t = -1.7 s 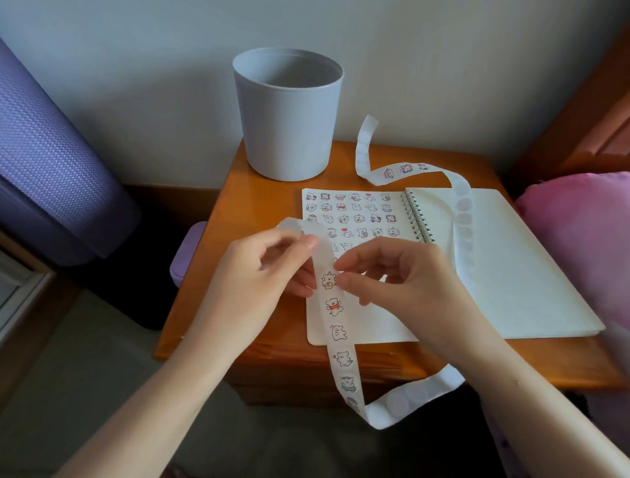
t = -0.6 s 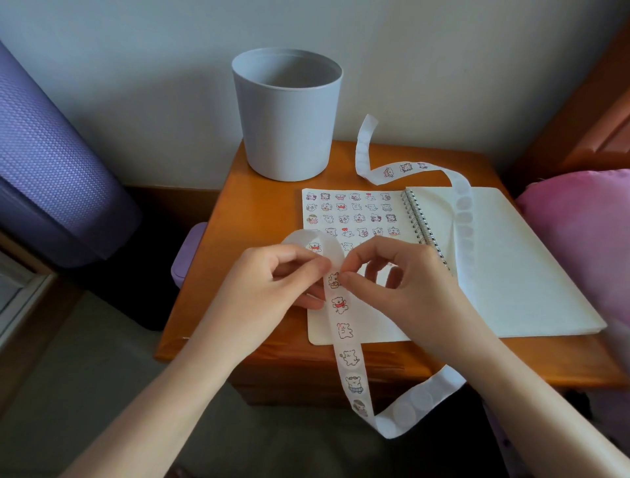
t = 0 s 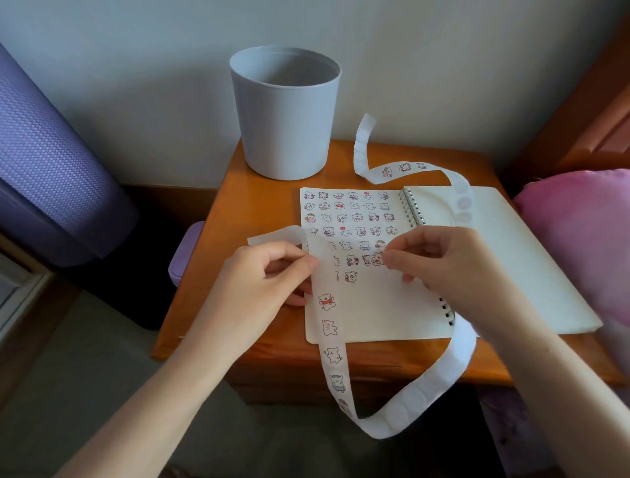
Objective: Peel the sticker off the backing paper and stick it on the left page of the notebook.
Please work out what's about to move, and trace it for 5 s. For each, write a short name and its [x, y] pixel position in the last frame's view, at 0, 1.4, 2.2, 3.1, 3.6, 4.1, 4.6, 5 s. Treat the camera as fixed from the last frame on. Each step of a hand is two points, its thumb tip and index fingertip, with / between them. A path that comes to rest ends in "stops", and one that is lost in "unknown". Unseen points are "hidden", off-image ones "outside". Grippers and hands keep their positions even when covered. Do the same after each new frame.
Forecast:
long white sticker backing strip: [418, 396] [417, 398] [422, 395] [427, 392] [432, 396] [425, 386] stops
round cartoon animal sticker: [378, 259] [367, 276] hidden hidden hidden [369, 276] stops
bear sticker with red scarf: [327, 302] [326, 305] [328, 285] [342, 277] [346, 280] [396, 261] [389, 270] [388, 272]
white bear sticker: [330, 327] [329, 331] [333, 312] [348, 300] [353, 302] [340, 304] stops
waving white animal sticker: [333, 355] [332, 358] [339, 340] [352, 327] [358, 328] [343, 330] stops
bear sticker with striped outfit: [338, 382] [336, 387] [345, 367] [358, 353] [364, 355] [347, 356] stops
pink-dressed girl sticker: [344, 405] [342, 410] [351, 392] [363, 379] [369, 381] [350, 384] stops
outlined white animal sticker: hidden hidden hidden [369, 403] [377, 407] [356, 407] stops
left hand: [316, 260]/[324, 258] [318, 263]/[323, 263] [312, 242]/[317, 246] [339, 262]/[343, 262] [339, 263]/[345, 268] [338, 267]/[337, 271] stops
right hand: [378, 250]/[379, 251] [366, 266]/[371, 267] [329, 273]/[336, 261] [339, 274]/[344, 266] [343, 273]/[352, 272] [390, 254]/[393, 255] [386, 260]/[390, 264] [385, 261]/[389, 265]

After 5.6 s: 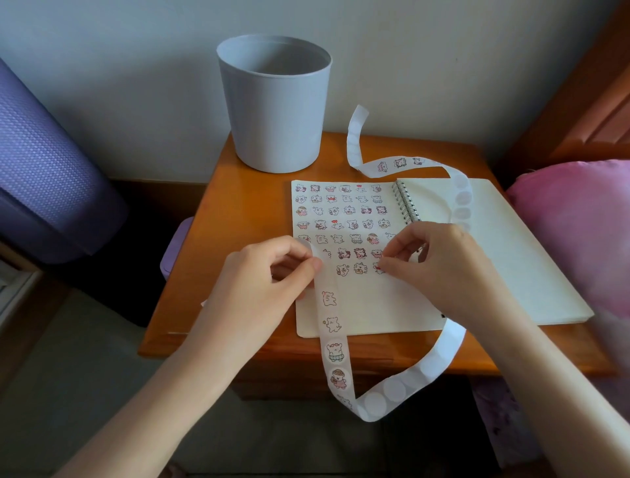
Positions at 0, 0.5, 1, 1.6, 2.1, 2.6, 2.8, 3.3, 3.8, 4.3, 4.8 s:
long white sticker backing strip: [414, 377] [413, 377] [412, 379] [411, 380] [411, 380] [412, 380] [410, 381] [424, 381] [426, 379] [424, 379] [431, 382]
white bear sticker: [329, 299] [328, 298] [328, 297] [328, 297] [328, 296] [328, 296] [328, 288] [334, 267] [340, 264] [341, 268] [341, 270]
waving white animal sticker: [332, 324] [331, 323] [331, 323] [331, 322] [331, 322] [331, 321] [331, 314] [342, 293] [344, 289] [344, 293] [348, 293]
bear sticker with striped outfit: [336, 351] [334, 351] [334, 350] [334, 350] [333, 349] [334, 349] [334, 341] [350, 319] [350, 314] [348, 319] [355, 319]
pink-dressed girl sticker: [339, 378] [337, 378] [336, 378] [337, 377] [337, 377] [336, 376] [337, 368] [358, 346] [356, 343] [353, 348] [363, 347]
outlined white animal sticker: [344, 400] [342, 399] [341, 399] [342, 400] [342, 399] [341, 399] [342, 392] [367, 374] [366, 372] [359, 378] [374, 377]
left hand: [325, 262]/[324, 263] [324, 263]/[324, 264] [326, 261]/[325, 266] [326, 261]/[325, 263] [326, 261]/[324, 263] [327, 261]/[326, 261] [322, 250]/[322, 252] [324, 234]/[325, 250] [338, 262]/[343, 259] [343, 268]/[349, 259] [342, 257]/[344, 257]
right hand: [373, 258]/[382, 255] [370, 243]/[383, 238] [348, 248]/[385, 238] [339, 250]/[385, 234] [386, 253]/[389, 238] [382, 243]/[384, 234] [354, 243]/[354, 246] [340, 266]/[339, 259] [340, 260]/[340, 253] [342, 264]/[342, 257] [344, 262]/[345, 264]

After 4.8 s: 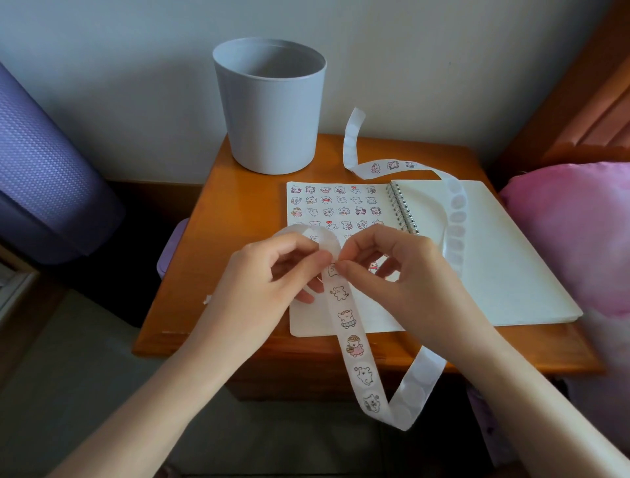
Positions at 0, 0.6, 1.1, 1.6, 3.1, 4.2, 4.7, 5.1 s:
long white sticker backing strip: [420, 379] [417, 370] [416, 371] [416, 372] [418, 371] [410, 381] [402, 371] [399, 372]
white bear sticker: [334, 270] [386, 250] [395, 265] [393, 266] [391, 267] hidden hidden hidden
waving white animal sticker: [340, 293] [329, 296] [328, 302] [328, 302] [328, 301] [322, 288] [319, 271] [319, 272]
bear sticker with striped outfit: [346, 318] [333, 322] [332, 326] [332, 327] [333, 326] [330, 312] [326, 295] [322, 298]
pink-dressed girl sticker: [354, 346] [338, 350] [337, 355] [337, 355] [338, 353] [336, 339] [332, 321] [327, 324]
outlined white animal sticker: [364, 375] [345, 380] [344, 384] [342, 384] [346, 383] [345, 369] [342, 349] [334, 353]
left hand: [334, 257]/[336, 257] [327, 258]/[328, 261] [328, 262]/[333, 268] [330, 263]/[331, 270] [327, 263]/[330, 269] [313, 249]/[317, 252] [314, 244]/[320, 250] [318, 268]/[322, 262]
right hand: [336, 262]/[337, 264] [383, 243]/[385, 241] [389, 255]/[397, 258] [389, 256]/[395, 261] [381, 258]/[401, 238] [319, 273]/[328, 264] [324, 270]/[324, 258] [320, 273]/[318, 262]

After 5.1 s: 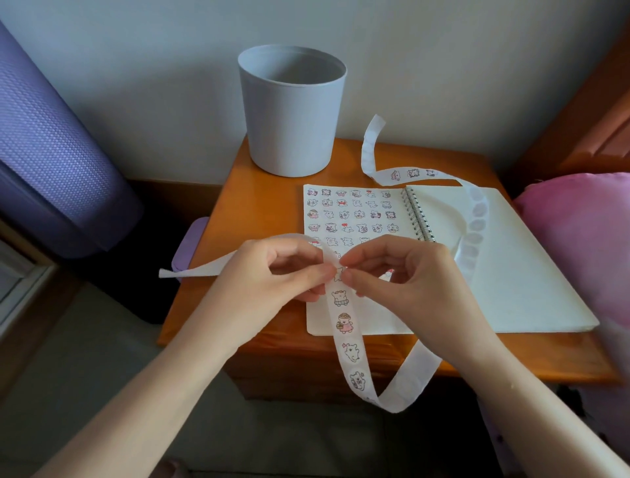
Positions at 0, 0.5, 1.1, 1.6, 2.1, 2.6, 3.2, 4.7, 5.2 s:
long white sticker backing strip: [415, 373] [417, 374] [396, 356] [391, 354] [388, 356] [384, 362] [386, 361] [384, 350] [383, 350]
waving white animal sticker: [338, 273] [333, 278] [327, 271] [320, 283] [316, 286] stops
bear sticker with striped outfit: [340, 298] [339, 301] [301, 293] [293, 299] [294, 299] [295, 299] [296, 298] [320, 266] [322, 267]
pink-dressed girl sticker: [345, 323] [346, 326] [305, 315] [297, 320] [298, 321] [299, 321] [300, 320] [322, 287] [320, 291]
outlined white animal sticker: [351, 352] [357, 353] [312, 343] [302, 347] [304, 347] [305, 348] [307, 346] [325, 315] [322, 316]
left hand: [336, 268]/[341, 263] [333, 259]/[339, 263] [296, 251]/[300, 251] [290, 258]/[295, 260] [290, 258]/[294, 260] [289, 257]/[291, 258] [289, 255]/[293, 258] [325, 261]/[329, 258] [326, 266]/[332, 257]
right hand: [339, 273]/[337, 263] [334, 274]/[337, 271] [329, 269]/[331, 268] [319, 279]/[321, 280] [316, 279]/[319, 283] [315, 279]/[317, 281] [320, 267]/[324, 264] [325, 265]/[324, 255] [326, 265]/[326, 258]

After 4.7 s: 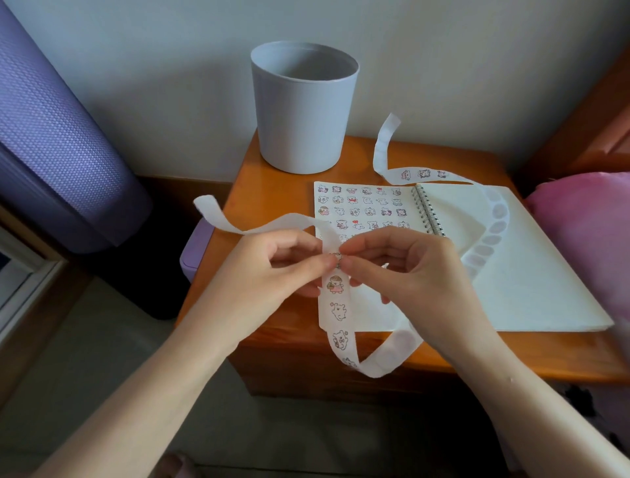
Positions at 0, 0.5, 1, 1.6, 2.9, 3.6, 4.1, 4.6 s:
bear sticker with striped outfit: [336, 262] [337, 263] [334, 274] [351, 274] [347, 285] stops
pink-dressed girl sticker: [336, 284] [334, 287] [338, 295] [316, 298] [317, 298] [319, 293] [325, 279] [340, 264]
outlined white animal sticker: [339, 311] [336, 312] [346, 321] [322, 318] [320, 320] [324, 315] [330, 303] [344, 290]
left hand: [339, 257]/[343, 255] [340, 262]/[346, 253] [334, 254]/[337, 257] [314, 258]/[315, 262] [315, 259]/[317, 263] [313, 252]/[314, 255] [319, 235]/[315, 241] [334, 234]/[337, 253]
right hand: [339, 262]/[338, 252] [340, 262]/[340, 255] [337, 268]/[336, 267] [350, 271]/[352, 269] [347, 276]/[348, 278] [345, 268]/[351, 267] [334, 269]/[335, 260] [346, 259]/[347, 253]

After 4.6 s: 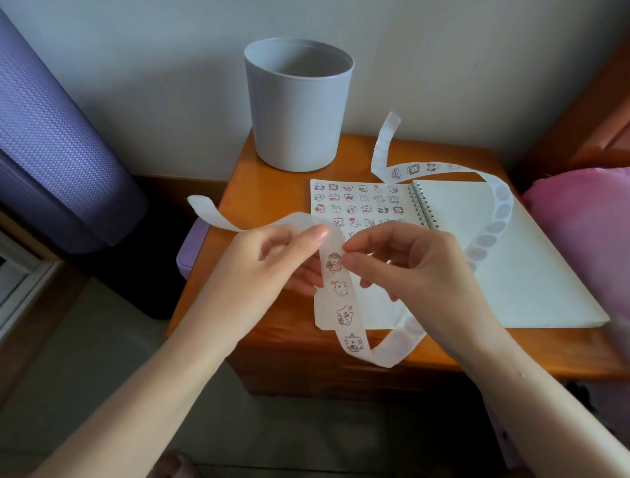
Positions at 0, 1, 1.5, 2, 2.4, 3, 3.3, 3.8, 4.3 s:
pink-dressed girl sticker: [335, 262] [337, 266] [340, 256] [364, 280] [362, 282] [361, 283] [361, 283] [361, 283] hidden
outlined white animal sticker: [340, 288] [345, 289] [328, 289] [327, 292] [327, 295] [328, 297] [328, 297] [328, 294] [343, 285]
left hand: [328, 232]/[332, 251] [337, 252]/[342, 250] [321, 249]/[322, 252] [320, 254]/[324, 259] [320, 259]/[326, 263] [322, 259]/[325, 263] [322, 260]/[326, 264] [321, 257]/[324, 261] [330, 245]/[332, 247]
right hand: [341, 257]/[342, 251] [340, 262]/[341, 258] [341, 254]/[344, 253] [362, 271]/[364, 272] [361, 273]/[362, 276] [360, 274]/[362, 273] [367, 267]/[371, 260] [370, 259]/[367, 256] [339, 276]/[344, 264]

